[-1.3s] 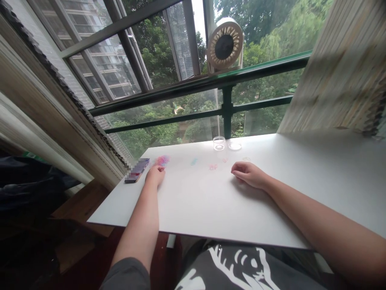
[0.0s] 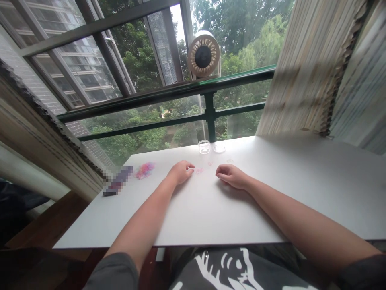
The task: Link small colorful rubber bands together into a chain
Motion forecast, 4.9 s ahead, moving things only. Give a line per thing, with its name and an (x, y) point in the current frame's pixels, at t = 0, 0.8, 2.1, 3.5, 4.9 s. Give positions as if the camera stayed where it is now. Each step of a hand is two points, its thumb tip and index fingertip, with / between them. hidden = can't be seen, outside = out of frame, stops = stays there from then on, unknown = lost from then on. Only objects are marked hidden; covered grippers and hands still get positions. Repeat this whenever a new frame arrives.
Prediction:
left hand: (193, 171)/(194, 169) (197, 169)/(198, 168) (182, 166)/(182, 164) (196, 168)/(197, 166) (213, 165)/(213, 164)

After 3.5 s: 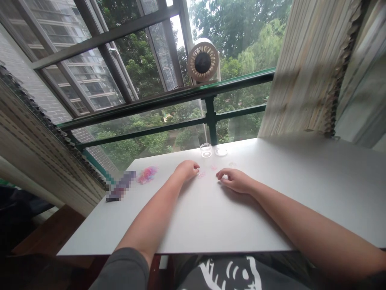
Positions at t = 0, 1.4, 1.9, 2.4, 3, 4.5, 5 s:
left hand: (198, 172)/(199, 170) (216, 169)/(215, 167) (197, 170)/(197, 169) (195, 169)/(195, 171) (217, 171)/(218, 170) (189, 175)/(189, 174) (190, 175)/(190, 175)
right hand: (223, 181)/(219, 182) (228, 177)/(225, 178) (226, 177)/(223, 177) (226, 177)/(220, 173) (227, 177)/(222, 176) (227, 177)/(222, 170) (227, 176)/(222, 170)

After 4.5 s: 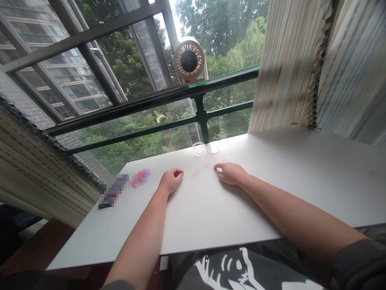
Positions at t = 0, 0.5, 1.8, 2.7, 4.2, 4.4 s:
small pink rubber band: hidden hidden (196, 175) (207, 182) stops
left hand: (183, 175)/(183, 174) (183, 175)/(184, 174) (194, 177)/(195, 176) (205, 184)/(205, 183) stops
right hand: (220, 173)/(215, 168) (220, 173)/(215, 167) (216, 168)/(216, 168) (212, 182)/(210, 183) (209, 182)/(210, 186) (210, 182)/(210, 187)

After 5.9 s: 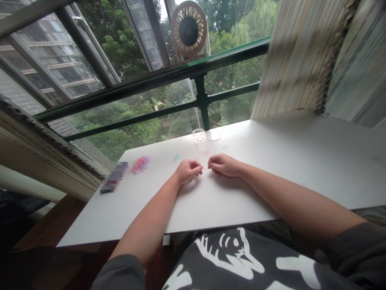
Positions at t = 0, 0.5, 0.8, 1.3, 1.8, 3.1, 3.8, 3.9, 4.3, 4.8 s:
small pink rubber band: (205, 168) (197, 163) (201, 155) (204, 154) hidden hidden hidden hidden hidden hidden
left hand: (203, 168)/(202, 171) (195, 161)/(196, 164) (200, 155)/(200, 155) (203, 155)/(203, 155) (190, 154)/(190, 155) (141, 179)/(143, 175) (143, 177)/(146, 172) (141, 177)/(145, 172) (141, 178)/(140, 173) (144, 174)/(143, 175)

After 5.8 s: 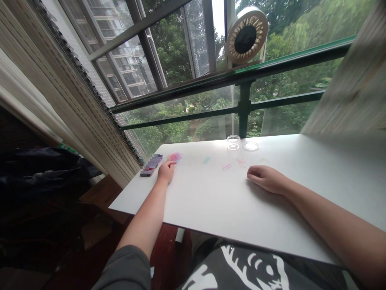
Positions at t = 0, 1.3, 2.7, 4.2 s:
small pale pink rubber band: (175, 164) (243, 156) (243, 168) (246, 172)
left hand: (172, 165)/(176, 163) (242, 157)/(244, 156) (239, 169)/(241, 169) (245, 174)/(244, 174)
right hand: (250, 177)/(250, 180) (250, 175)/(249, 177) (250, 171)/(247, 172) (249, 173)/(248, 175)

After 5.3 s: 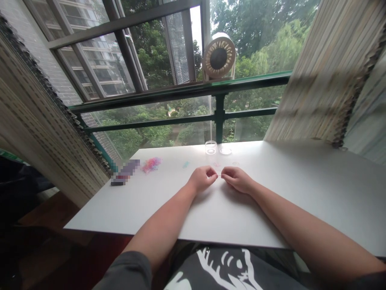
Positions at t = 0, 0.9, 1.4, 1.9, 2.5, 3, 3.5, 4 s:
small pale pink rubber band: (219, 176) (220, 176) (219, 176) (224, 175) (221, 172) (222, 168) (219, 171) (223, 171)
left hand: (217, 177)/(216, 177) (217, 177)/(216, 178) (217, 177)/(216, 178) (211, 171)/(211, 172) (207, 168)/(206, 169) stops
right hand: (223, 177)/(223, 180) (224, 177)/(223, 178) (223, 177)/(223, 179) (226, 176)/(224, 177) (224, 172)/(224, 173) (224, 169)/(224, 170) (221, 171)/(220, 173) (225, 170)/(225, 171)

